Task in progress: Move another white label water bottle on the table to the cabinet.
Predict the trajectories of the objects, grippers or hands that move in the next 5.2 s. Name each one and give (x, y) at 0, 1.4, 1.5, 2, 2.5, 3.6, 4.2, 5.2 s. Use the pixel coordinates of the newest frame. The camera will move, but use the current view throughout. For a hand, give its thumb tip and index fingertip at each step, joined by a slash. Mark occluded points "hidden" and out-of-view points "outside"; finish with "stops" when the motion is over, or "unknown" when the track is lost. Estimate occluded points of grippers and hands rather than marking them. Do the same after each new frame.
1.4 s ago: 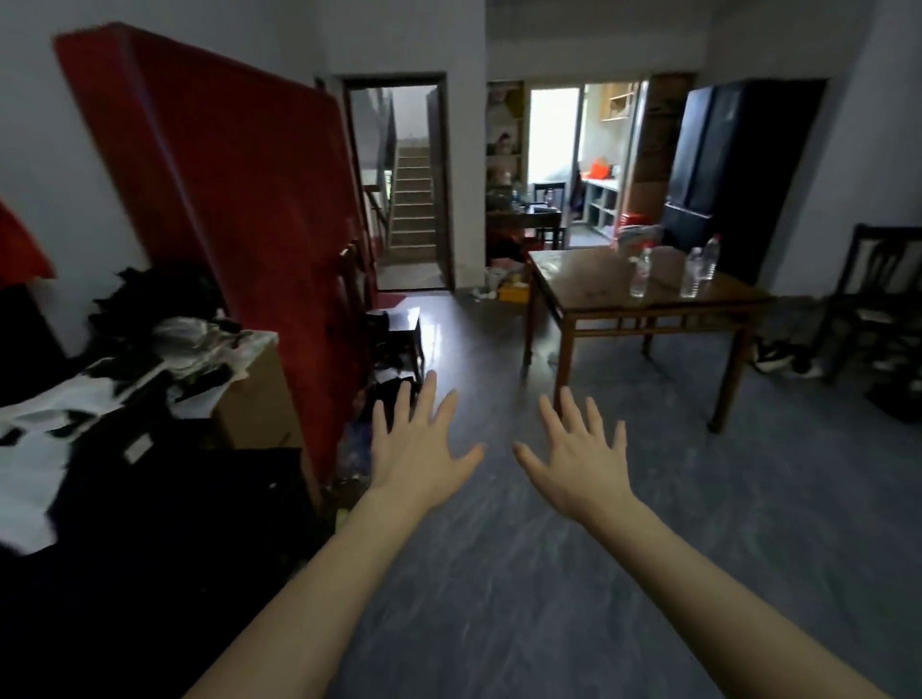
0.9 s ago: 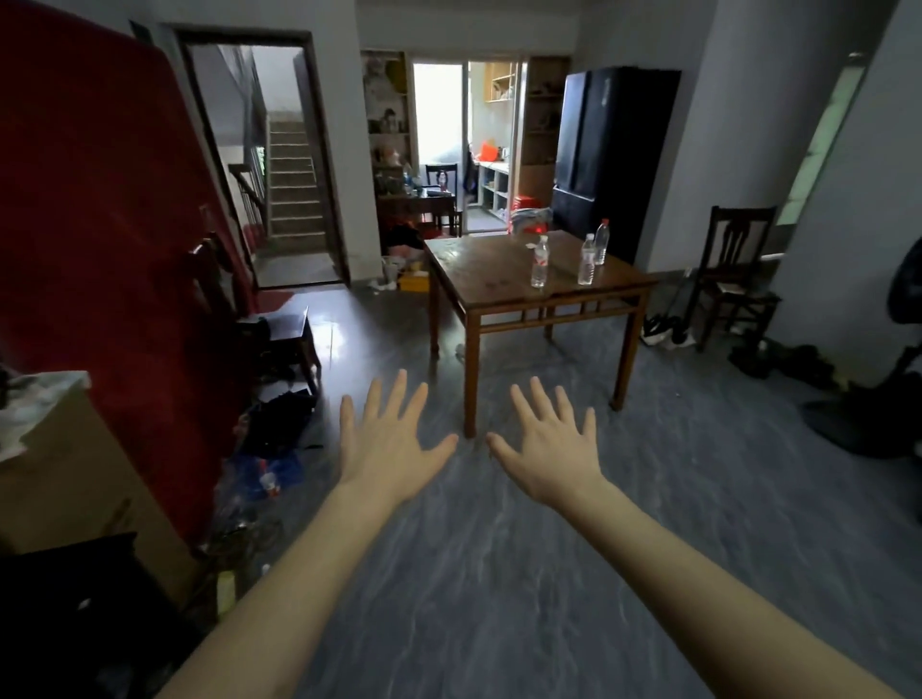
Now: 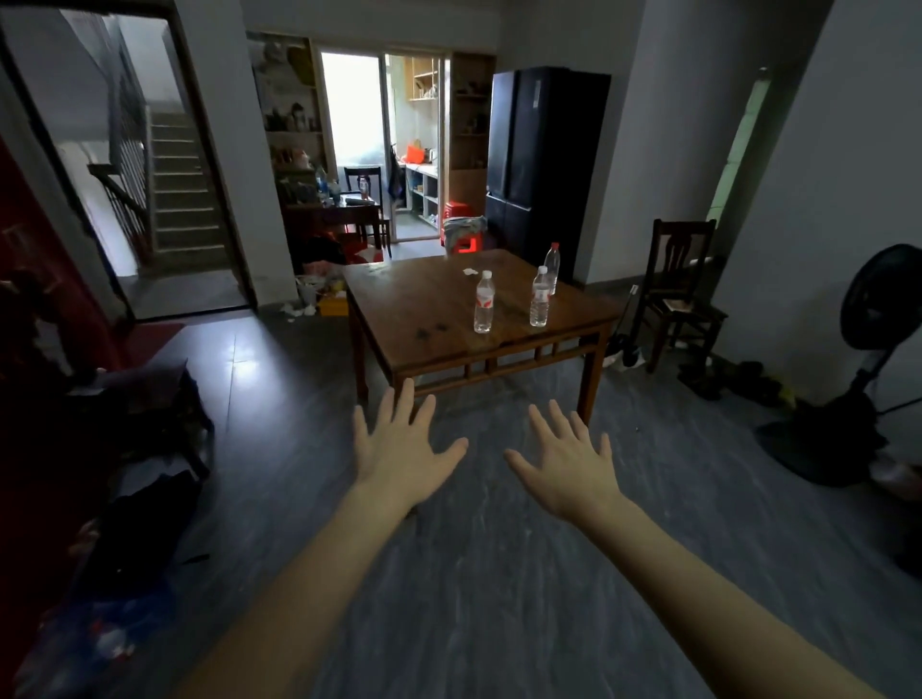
clear water bottle with white cap and red-white label: (484, 304) (484, 304) (484, 304) (484, 304) (485, 293) (436, 256) (401, 292) (553, 447)
left hand: (467, 430)/(428, 385) (481, 266)/(465, 258) (485, 265)/(470, 258) (489, 294)/(471, 281) (490, 287)/(486, 280) (447, 247)/(431, 239) (417, 274)/(391, 278) (545, 399)/(549, 425)
right hand: (506, 443)/(533, 398) (499, 274)/(510, 269) (500, 271)/(510, 266) (497, 285)/(505, 283) (498, 302)/(502, 307) (453, 273)/(441, 288) (400, 309)/(407, 333) (488, 475)/(534, 509)

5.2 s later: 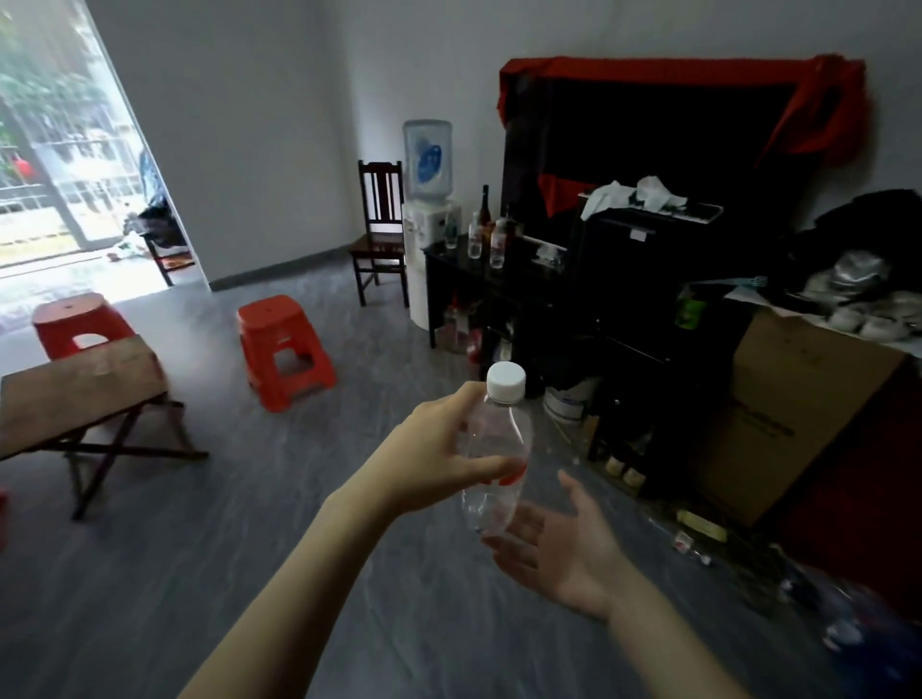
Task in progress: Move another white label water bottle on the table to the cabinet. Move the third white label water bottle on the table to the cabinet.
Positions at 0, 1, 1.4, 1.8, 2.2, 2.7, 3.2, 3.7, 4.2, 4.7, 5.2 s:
clear water bottle with white cap and red-white label: (497, 453) (460, 283) (474, 249) (489, 216) (479, 211) (498, 212) (515, 230) (520, 250) stops
left hand: (525, 462)/(508, 404) (469, 281)/(464, 257) (483, 243)/(477, 227) (498, 213)/(489, 198) (485, 203)/(480, 197) (501, 203)/(504, 199) (518, 222)/(520, 222) (518, 243)/(523, 240) (515, 246)/(528, 240) (534, 191)/(538, 182) (535, 185)/(539, 172)
right hand: (555, 470)/(497, 509) (490, 307)/(461, 332) (496, 269)/(474, 293) (505, 238)/(486, 256) (496, 228)/(479, 243) (514, 229)/(497, 238) (530, 250)/(516, 254) (533, 264)/(522, 273) (537, 247)/(533, 255) (539, 201)/(552, 197) (539, 192)/(558, 180)

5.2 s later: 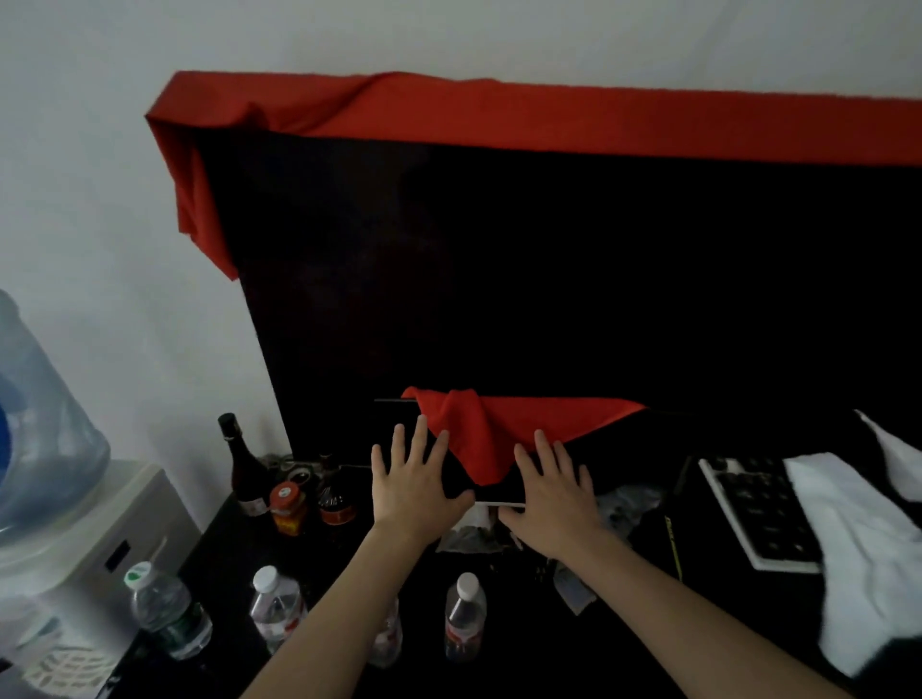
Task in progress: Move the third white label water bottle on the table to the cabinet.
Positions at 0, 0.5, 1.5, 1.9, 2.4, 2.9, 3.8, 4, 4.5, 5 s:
left hand: (472, 486)/(442, 423) (513, 560)/(492, 473) unknown
right hand: (496, 503)/(520, 437) (525, 571)/(568, 494) unknown

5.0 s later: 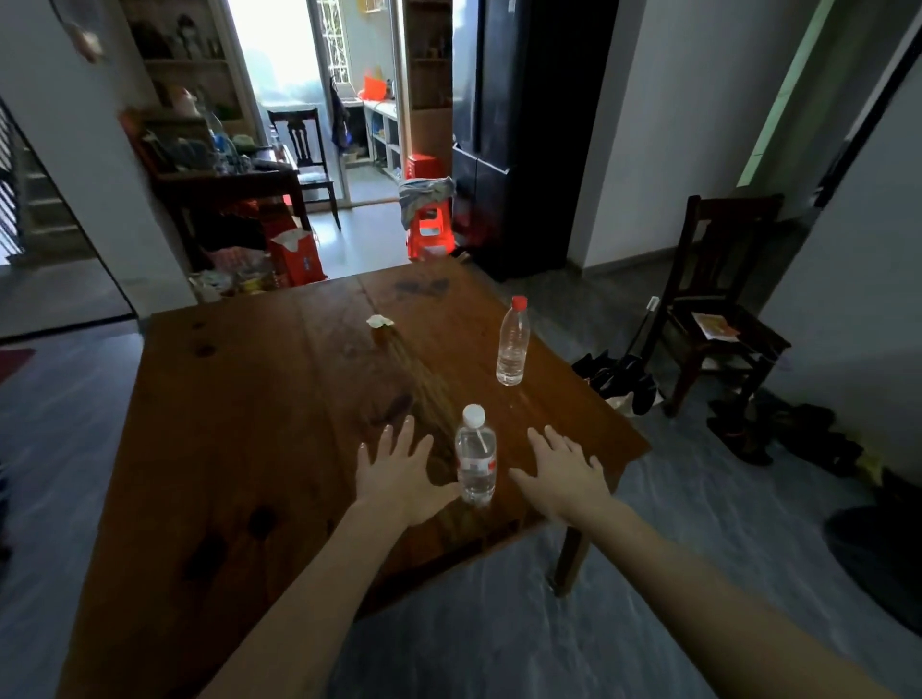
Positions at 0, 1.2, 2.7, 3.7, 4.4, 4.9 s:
clear water bottle with white cap and red-white label: (475, 457) (468, 437) (368, 365) hidden hidden hidden
left hand: (465, 478)/(430, 430) (482, 445)/(469, 418) (394, 359)/(350, 335) unknown
right hand: (510, 461)/(533, 422) (499, 421)/(500, 419) (402, 378)/(375, 424) unknown

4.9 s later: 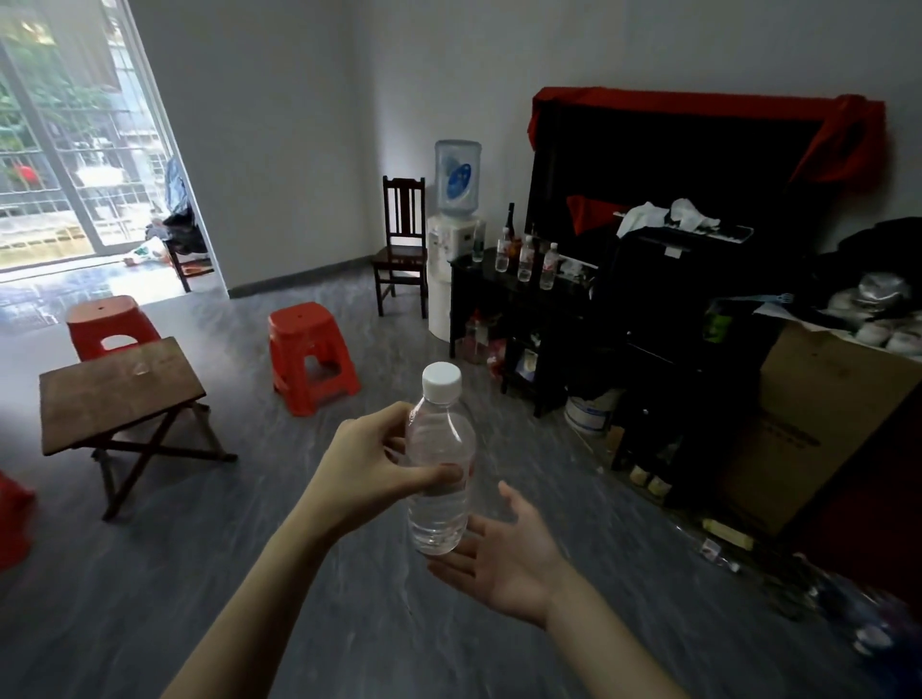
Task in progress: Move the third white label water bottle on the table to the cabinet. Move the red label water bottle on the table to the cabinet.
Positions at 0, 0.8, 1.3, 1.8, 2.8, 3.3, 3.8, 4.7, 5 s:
clear water bottle with white cap and red-white label: (439, 461) (408, 270) (442, 219) (447, 199) (479, 184) (477, 198) (478, 230) (482, 245) (479, 239)
left hand: (457, 475)/(439, 436) (422, 287)/(415, 280) (451, 239)/(445, 229) (454, 218)/(451, 208) (481, 198)/(480, 193) (479, 208)/(480, 205) (477, 232)/(483, 232) (478, 250)/(485, 247) (475, 246)/(482, 241)
right hand: (493, 484)/(438, 521) (446, 319)/(417, 343) (468, 265)/(444, 282) (468, 238)/(447, 253) (492, 215)/(477, 224) (489, 228)/(474, 234) (490, 253)/(477, 257) (489, 254)/(481, 259) (488, 241)/(482, 248)

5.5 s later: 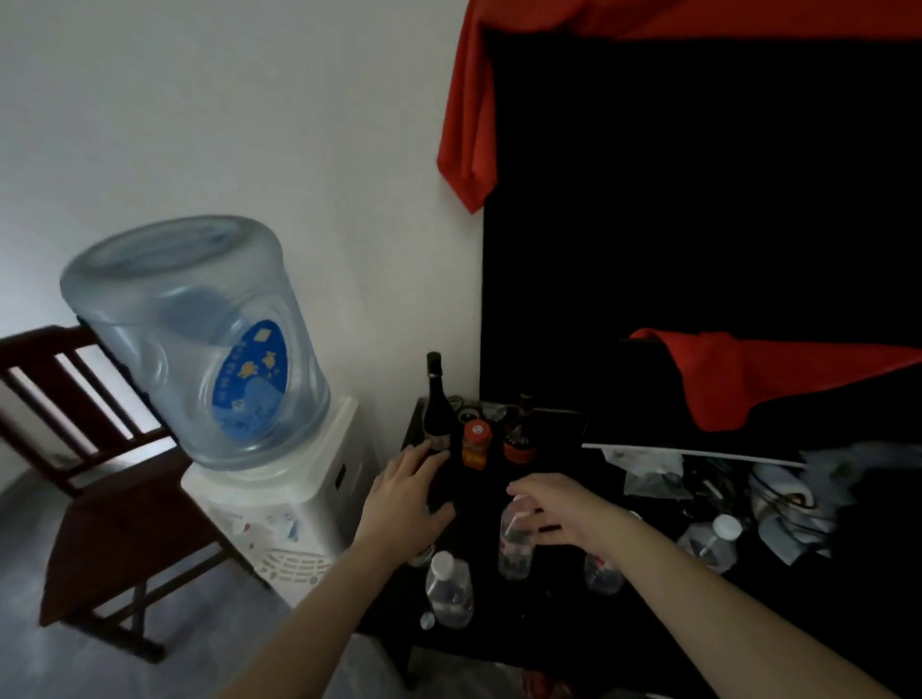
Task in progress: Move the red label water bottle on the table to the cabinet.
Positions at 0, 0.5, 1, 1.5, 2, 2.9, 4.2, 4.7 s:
left hand: (453, 503)/(446, 446) (576, 447)/(567, 377) outside unknown
right hand: (507, 487)/(507, 494) (653, 494)/(694, 426) outside unknown

